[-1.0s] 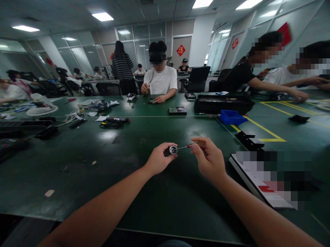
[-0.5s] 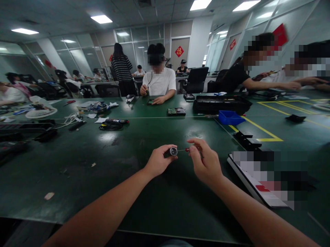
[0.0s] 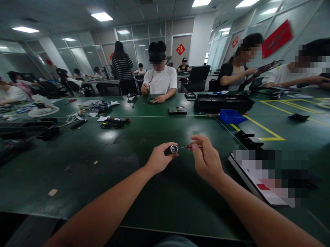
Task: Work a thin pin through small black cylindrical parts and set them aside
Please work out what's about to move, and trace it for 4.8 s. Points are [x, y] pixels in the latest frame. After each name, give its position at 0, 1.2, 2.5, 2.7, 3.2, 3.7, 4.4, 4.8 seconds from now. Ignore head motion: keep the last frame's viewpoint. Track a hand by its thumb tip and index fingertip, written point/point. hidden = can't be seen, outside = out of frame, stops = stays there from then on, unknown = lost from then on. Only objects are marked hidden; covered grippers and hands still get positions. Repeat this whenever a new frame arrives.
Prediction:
right hand: [193, 145]/[190, 139] [194, 142]/[188, 139] [195, 138]/[189, 139] [198, 135]/[194, 139] [197, 137]/[193, 139] [195, 138]/[191, 139] [193, 139]/[188, 146] [194, 140]/[188, 140]

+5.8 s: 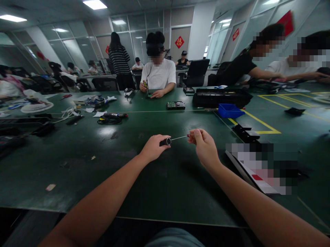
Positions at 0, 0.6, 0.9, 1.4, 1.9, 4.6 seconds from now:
small black cylindrical part: [166, 142] [167, 143] [163, 138] [169, 152] [169, 157] hidden
small round end cap: hidden [173, 148] [176, 157] [176, 157] [173, 158] hidden
left hand: [170, 146]/[172, 138] [170, 147]/[172, 139] [168, 141]/[168, 134] [175, 153]/[177, 152] [174, 162]/[175, 160] unknown
right hand: [195, 129]/[189, 133] [190, 133]/[187, 136] [193, 131]/[189, 135] [191, 132]/[188, 135] [190, 132]/[186, 136] [188, 134]/[184, 137]

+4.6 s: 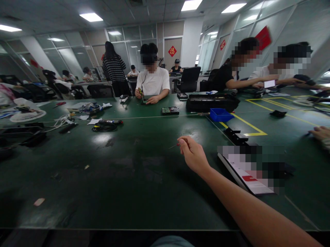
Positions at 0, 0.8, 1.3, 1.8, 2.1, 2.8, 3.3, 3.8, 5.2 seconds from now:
small black cylindrical part: hidden hidden [124, 134] [171, 161] [166, 154] [162, 149] stops
right hand: [181, 140]/[177, 143] [180, 141]/[177, 143] [180, 140]/[178, 143] [178, 143]/[175, 141] [174, 145]/[178, 151] [183, 138]/[180, 138] [177, 143]/[184, 150] [178, 148]/[175, 145] [188, 134]/[185, 139]

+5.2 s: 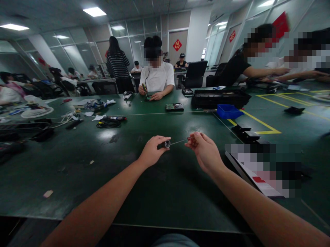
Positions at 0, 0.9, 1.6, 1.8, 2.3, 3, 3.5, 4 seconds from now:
small black cylindrical part: [165, 144] [165, 145] [165, 146] [166, 145] [165, 145] [164, 147] [159, 140] [162, 149]
small round end cap: hidden hidden hidden hidden [168, 145] [169, 147] [169, 152] hidden
left hand: [168, 148]/[172, 138] [169, 150]/[171, 139] [169, 150]/[171, 141] [170, 151]/[172, 141] [167, 148]/[171, 139] [167, 152]/[171, 143] [164, 143]/[163, 136] [169, 151]/[170, 150]
right hand: [193, 131]/[190, 136] [183, 138]/[184, 143] [186, 138]/[181, 141] [187, 137]/[185, 136] [192, 131]/[189, 137] [186, 137]/[184, 140] stops

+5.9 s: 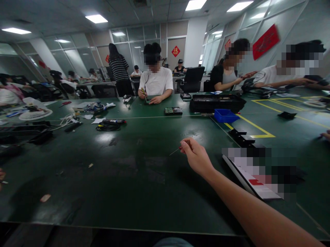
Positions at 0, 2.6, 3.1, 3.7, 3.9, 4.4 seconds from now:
small black cylindrical part: hidden hidden [128, 136] [162, 145] [164, 149] [167, 152]

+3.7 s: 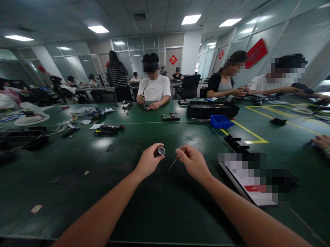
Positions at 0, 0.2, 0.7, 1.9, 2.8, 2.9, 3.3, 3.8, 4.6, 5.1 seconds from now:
thin metal pin with red handle: [177, 158] [177, 158] [178, 157] [179, 152] [178, 154] [178, 153] [178, 150] stops
small black cylindrical part: [160, 152] [162, 156] [164, 158] [162, 155] [162, 155] [161, 155] [162, 155] [162, 155] [161, 155] [152, 147]
left hand: [164, 157]/[165, 146] [165, 160]/[167, 151] [167, 163]/[170, 153] [166, 160]/[168, 150] [164, 160]/[167, 150] [164, 159]/[167, 150] [165, 159]/[167, 148] [165, 159]/[167, 149] [164, 159]/[166, 150] [159, 147]/[156, 146]
right hand: [177, 150]/[178, 156] [178, 150]/[178, 155] [179, 148]/[179, 154] [180, 147]/[183, 153] [183, 149]/[179, 149] [183, 149]/[179, 150] [183, 145]/[180, 147] [188, 143]/[185, 146] [185, 145]/[182, 148] [184, 145]/[182, 148]

